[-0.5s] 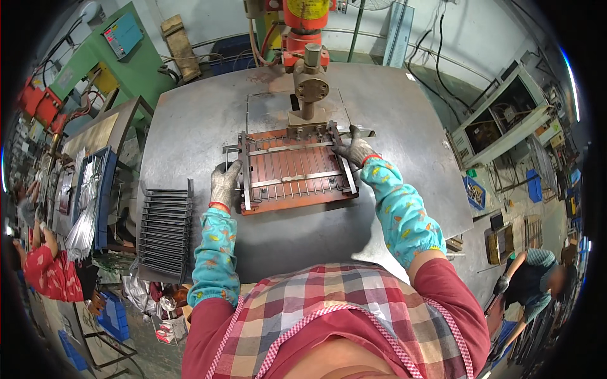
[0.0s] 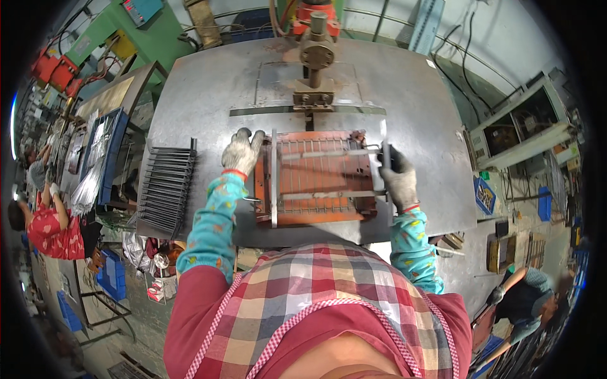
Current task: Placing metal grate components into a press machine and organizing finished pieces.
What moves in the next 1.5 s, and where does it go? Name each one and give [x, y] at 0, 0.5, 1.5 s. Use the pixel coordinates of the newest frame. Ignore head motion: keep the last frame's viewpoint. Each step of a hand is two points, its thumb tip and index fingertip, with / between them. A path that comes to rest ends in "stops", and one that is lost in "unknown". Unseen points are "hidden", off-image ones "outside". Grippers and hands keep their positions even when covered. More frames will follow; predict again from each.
metal clamping frame: [328, 174] [438, 177] [433, 178]
left hand: [263, 142]/[251, 137] [262, 135]/[252, 137] [263, 124]/[258, 127]
right hand: [384, 169]/[390, 148] [464, 199]/[477, 194] [365, 122]/[371, 128]

